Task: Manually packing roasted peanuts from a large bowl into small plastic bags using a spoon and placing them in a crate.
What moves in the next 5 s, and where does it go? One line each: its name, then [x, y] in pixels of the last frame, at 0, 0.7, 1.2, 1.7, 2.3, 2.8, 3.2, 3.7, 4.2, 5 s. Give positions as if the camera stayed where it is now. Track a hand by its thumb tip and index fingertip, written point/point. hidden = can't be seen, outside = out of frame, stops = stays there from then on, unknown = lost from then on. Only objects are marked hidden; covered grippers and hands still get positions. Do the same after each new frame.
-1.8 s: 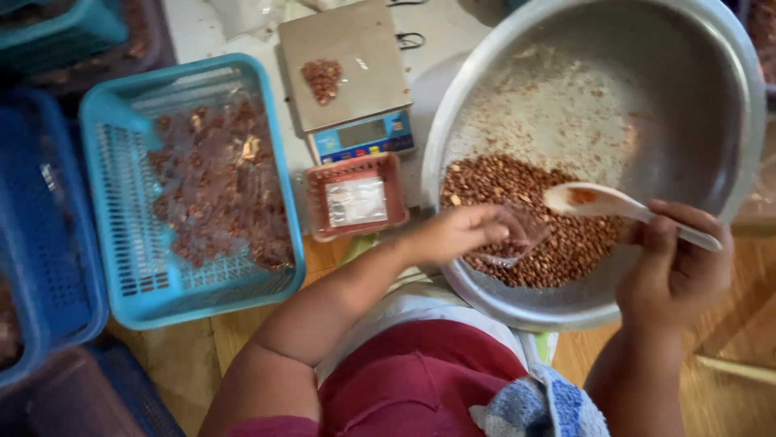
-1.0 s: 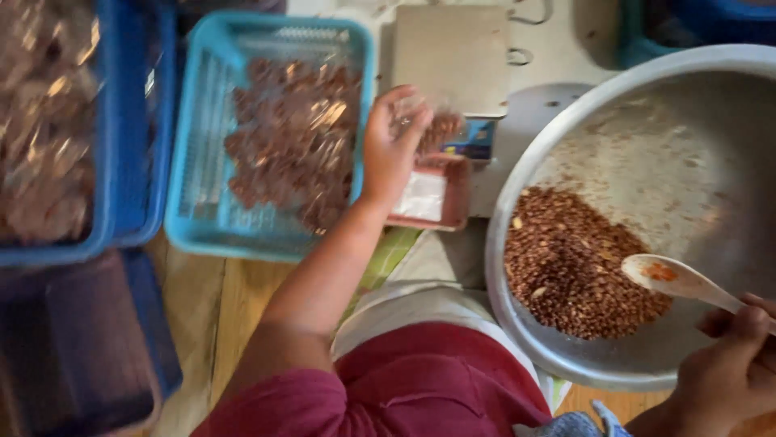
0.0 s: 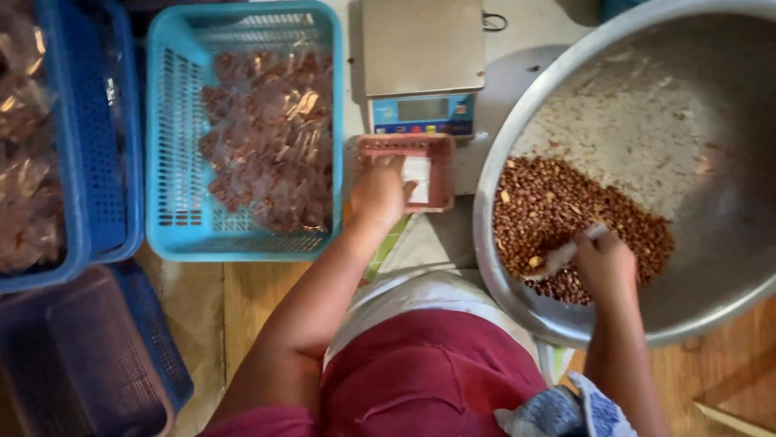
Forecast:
white plastic spoon: [564, 254] [613, 207] [676, 214] [587, 267] [669, 215] [743, 227] [587, 268] [565, 227] [612, 219] [710, 206]
small clear peanut bag: hidden [445, 129] [594, 227] [630, 208] [603, 215] [612, 227] [448, 47] [421, 52] stops
small clear peanut bag: hidden hidden hidden hidden hidden hidden hidden hidden [487, 117] [620, 220]
left hand: [413, 186]/[403, 164] [449, 135]/[468, 139] [585, 248]/[589, 222] [604, 203]/[621, 199] [593, 233]/[593, 226] [598, 237]/[608, 227] [462, 46]/[468, 44] [414, 181]/[408, 163] [452, 126]/[473, 122] [587, 250]/[592, 214]
right hand: [574, 236]/[582, 246] [645, 193]/[636, 200] [715, 223]/[703, 218] [604, 251]/[603, 261] [708, 216]/[699, 215] outside/[766, 244] [610, 257]/[601, 264] [591, 219]/[582, 221] [648, 208]/[635, 208] [760, 206]/[744, 205]

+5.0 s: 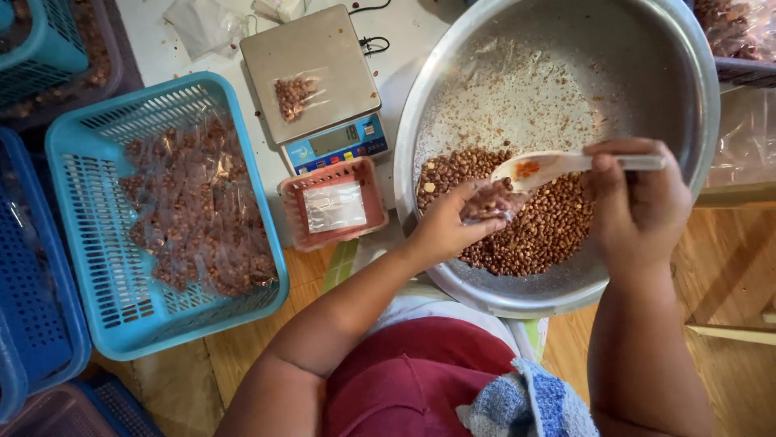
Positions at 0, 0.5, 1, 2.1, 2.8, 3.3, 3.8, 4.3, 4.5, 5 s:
white plastic spoon: [570, 164] [593, 170] [569, 187] [592, 188] [577, 197] [588, 206] [589, 207] [574, 209] [515, 222] [526, 214]
small clear peanut bag: [297, 96] [297, 96] [295, 90] [335, 140] [425, 145] [471, 225] [475, 236] [282, 58] [278, 61] [268, 69]
small clear peanut bag: [491, 202] [381, 130] [263, 53] [243, 91] [243, 91] [243, 91] [243, 91] [287, 87] [296, 86] [340, 122]
left hand: [501, 229]/[498, 194] [385, 124]/[410, 130] [318, 95]/[314, 87] [348, 137]/[361, 136] [405, 124]/[413, 127] [475, 207]/[498, 199] [473, 201]/[502, 214] [295, 49]/[304, 43] [312, 79]/[301, 70] [315, 99]/[353, 101]
right hand: [604, 154]/[595, 156] [631, 156]/[622, 162] [605, 176]/[597, 180] [635, 193]/[630, 190] [617, 199]/[609, 198] [629, 209]/[621, 206] [630, 210]/[624, 208] [604, 207]/[602, 207] [536, 216]/[534, 216] [551, 205]/[548, 210]

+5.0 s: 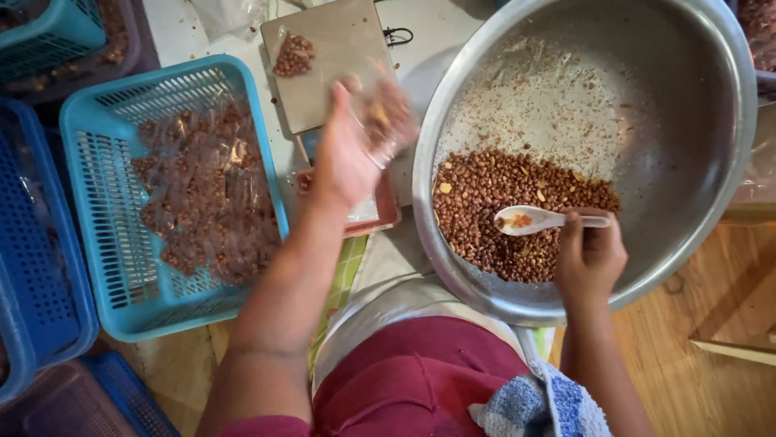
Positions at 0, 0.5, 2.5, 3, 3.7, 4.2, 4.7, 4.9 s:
white plastic spoon: [548, 220] [634, 205] [597, 204] [475, 204] [590, 150] [614, 172] [638, 220] [645, 234]
small clear peanut bag: [381, 119] [516, 237] hidden hidden hidden hidden hidden hidden
small clear peanut bag: hidden hidden hidden hidden [487, 207] [513, 210] [331, 94] [321, 101]
left hand: [342, 89]/[382, 94] [522, 265]/[537, 213] [267, 198]/[261, 186] [339, 171]/[348, 164] [490, 223]/[488, 215] [521, 232]/[529, 198] [341, 92]/[341, 84] [355, 130]/[345, 98]
right hand: [575, 213]/[572, 217] [681, 207]/[672, 209] [600, 228]/[606, 222] [473, 189]/[473, 196] [623, 131]/[615, 137] [661, 160]/[652, 165] [672, 206]/[662, 215] [672, 219]/[668, 223]

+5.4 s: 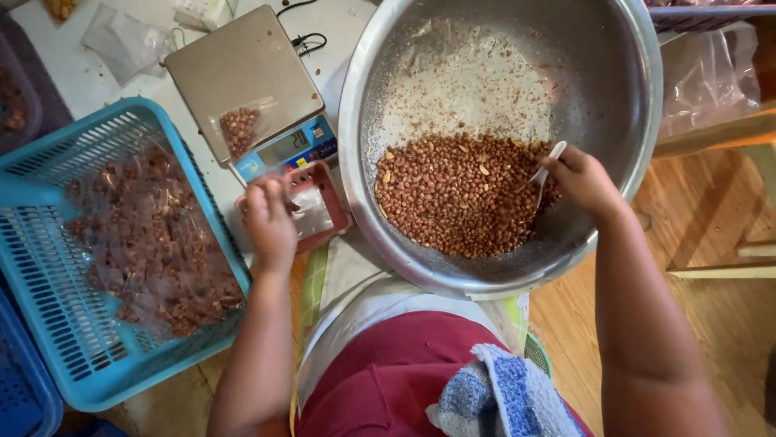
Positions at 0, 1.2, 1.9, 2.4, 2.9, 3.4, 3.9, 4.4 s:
white plastic spoon: [543, 175] [531, 149] [587, 165] [576, 158] [568, 154] [568, 184] [529, 178] [513, 176]
small clear peanut bag: [241, 126] [241, 126] [229, 134] [93, 316] hidden hidden hidden hidden
small clear peanut bag: [273, 188] [459, 211] [225, 89] stops
small clear peanut bag: hidden hidden hidden hidden hidden [265, 174] [355, 195] [453, 210]
left hand: [274, 182]/[283, 184] [470, 226]/[473, 203] [274, 130]/[251, 118] [95, 306]/[94, 302] [240, 224]/[228, 213] [264, 188]/[277, 185] [366, 195]/[372, 195] [465, 232]/[462, 210]
right hand: [541, 163]/[548, 171] [567, 127]/[562, 136] [630, 153]/[626, 157] unknown

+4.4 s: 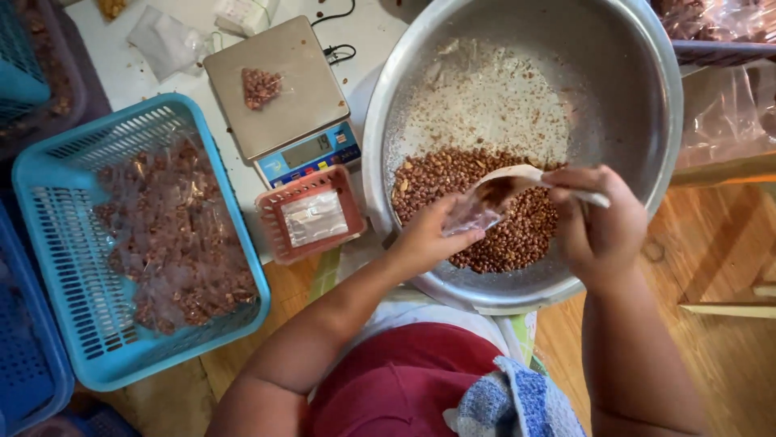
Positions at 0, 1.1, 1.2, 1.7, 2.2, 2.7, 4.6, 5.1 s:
white plastic spoon: [536, 181] [572, 192] [563, 194] [569, 205] [577, 208] [552, 211] [538, 242] [549, 236]
blue and white towel: [513, 402] [513, 402] [513, 402] [513, 402] [513, 402] [497, 396] hidden hidden
small clear peanut bag: [262, 87] [210, 96] [156, 118] [181, 139] hidden hidden hidden hidden
small clear peanut bag: [473, 212] [277, 108] stops
left hand: [483, 235]/[480, 215] [212, 100]/[198, 86] [153, 111]/[152, 103] [195, 124]/[180, 121] [161, 121]/[157, 113] [455, 406]/[478, 403] unknown
right hand: [570, 182]/[562, 178] [621, 186]/[610, 185] [612, 190]/[600, 187] [615, 195]/[603, 197] [618, 199]/[610, 201] [589, 198]/[587, 200] [579, 231]/[568, 231] [592, 225]/[586, 222]

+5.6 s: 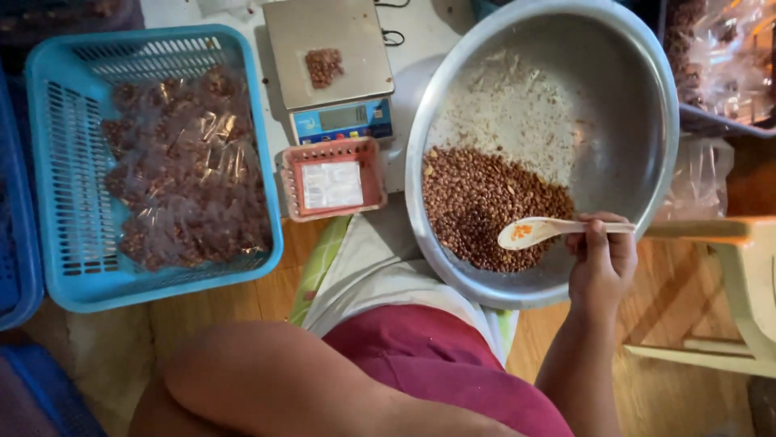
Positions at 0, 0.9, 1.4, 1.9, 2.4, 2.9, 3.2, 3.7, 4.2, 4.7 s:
white plastic spoon: [558, 227] [580, 244] [582, 243] [580, 244] [576, 247] [519, 248] [538, 233] [594, 177] [584, 176] [597, 222]
blue and white towel: hidden [512, 370] [520, 362] [530, 352] [545, 338] stops
small clear peanut bag: hidden hidden hidden hidden hidden hidden [325, 137] [494, 202] [501, 212] [339, 37]
left hand: outside [465, 355]/[522, 323] unknown
right hand: [597, 226]/[585, 227] [617, 239]/[605, 240] [622, 238]/[610, 239] [618, 241]/[606, 241] [597, 236]/[594, 249] [531, 231]/[529, 238] [563, 218]/[552, 224] [626, 170]/[614, 174] [625, 165]/[615, 173] [631, 217]/[622, 218]

